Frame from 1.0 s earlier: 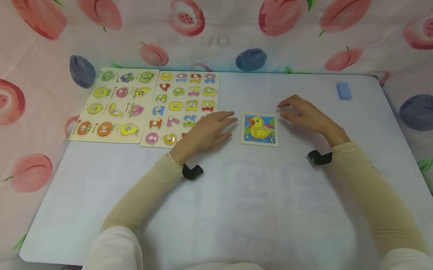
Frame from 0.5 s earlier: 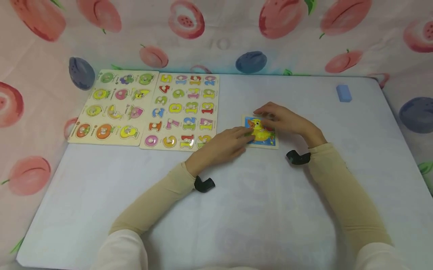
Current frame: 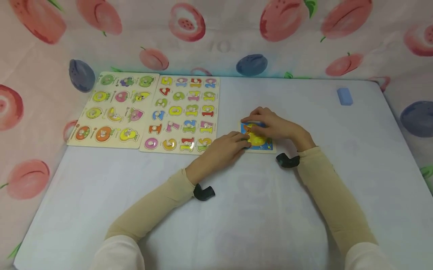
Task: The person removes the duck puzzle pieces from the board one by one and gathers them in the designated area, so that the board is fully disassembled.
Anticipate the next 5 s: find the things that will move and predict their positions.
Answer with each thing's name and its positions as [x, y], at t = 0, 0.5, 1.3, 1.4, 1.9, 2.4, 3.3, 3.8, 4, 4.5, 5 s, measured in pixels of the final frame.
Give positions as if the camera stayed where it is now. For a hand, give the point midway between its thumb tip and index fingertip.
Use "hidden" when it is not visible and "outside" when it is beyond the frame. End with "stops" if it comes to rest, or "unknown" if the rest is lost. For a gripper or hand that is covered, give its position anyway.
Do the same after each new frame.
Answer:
blue puzzle piece with orange duck beak: [246, 127] [246, 127] [245, 126] [246, 126] [247, 125] [257, 120] [282, 121] [287, 123] stops
right hand: [248, 126] [246, 125] [246, 124] [246, 123] [246, 122] [256, 116] [281, 116] [286, 117] [286, 118] [287, 118] [268, 118]

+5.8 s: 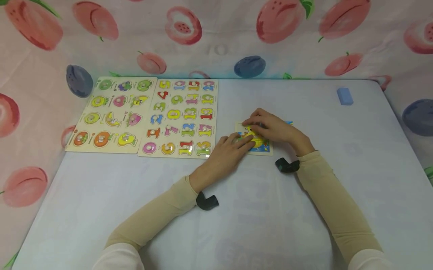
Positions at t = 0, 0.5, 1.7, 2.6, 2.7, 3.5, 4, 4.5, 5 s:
yellow duck head puzzle piece: [250, 130] [251, 129] [253, 127] [261, 121] [265, 120] [290, 122] [299, 123] [304, 125] [303, 126]
right hand: [248, 127] [250, 127] [253, 124] [263, 118] [267, 117] [290, 116] [299, 118] [303, 119] [302, 121]

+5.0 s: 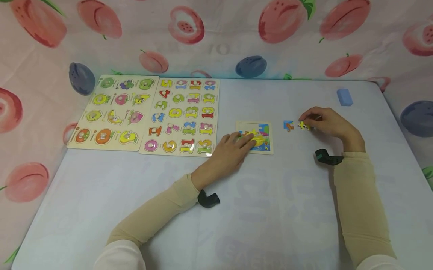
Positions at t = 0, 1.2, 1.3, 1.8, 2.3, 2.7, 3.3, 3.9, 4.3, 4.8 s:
blue corner puzzle piece with pink patch: [264, 128] [264, 128] [264, 128] [264, 129] [264, 130] [264, 129] [264, 129] [262, 129] [272, 126] [289, 121]
right hand: [303, 121] [275, 121] [272, 123] [264, 131] [263, 132] [264, 133] [264, 131] [264, 130] [274, 126] [289, 121]

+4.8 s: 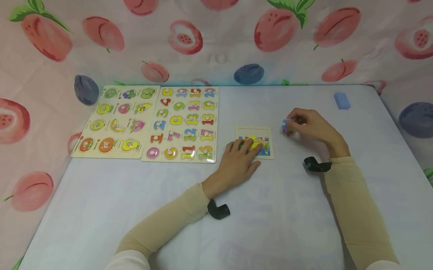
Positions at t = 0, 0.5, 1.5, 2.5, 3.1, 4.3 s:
blue corner puzzle piece with pink patch: [287, 124] [307, 120] [322, 128] [320, 129] hidden [320, 129]
right hand: [287, 125] [306, 119] [323, 126] [319, 126] [296, 119] [248, 137]

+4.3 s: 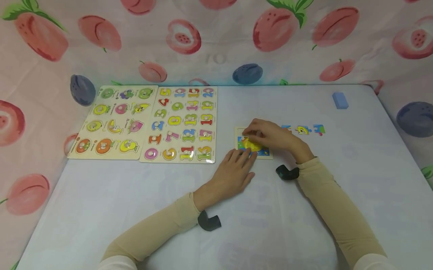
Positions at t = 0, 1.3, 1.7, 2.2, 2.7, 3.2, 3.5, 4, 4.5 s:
blue and yellow duck chest puzzle piece: [242, 140] [244, 140] [244, 141] [253, 138] [266, 136] [279, 139] [285, 140] stops
right hand: [247, 137] [249, 137] [246, 138] [254, 133] [269, 132] [282, 135] [287, 136] [291, 138] [290, 138]

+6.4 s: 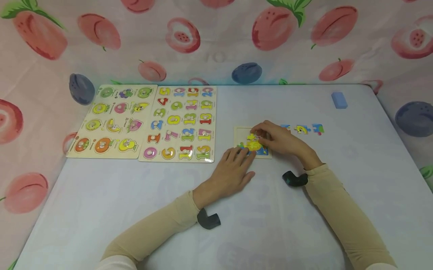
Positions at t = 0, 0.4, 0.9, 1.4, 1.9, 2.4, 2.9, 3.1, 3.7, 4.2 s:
yellow duck body puzzle piece: [252, 140] [253, 139] [258, 138] [266, 136] [276, 136] [288, 138] [300, 139] [302, 140] stops
right hand: [256, 136] [254, 136] [258, 135] [267, 134] [276, 131] [290, 130] [300, 131] [303, 131] stops

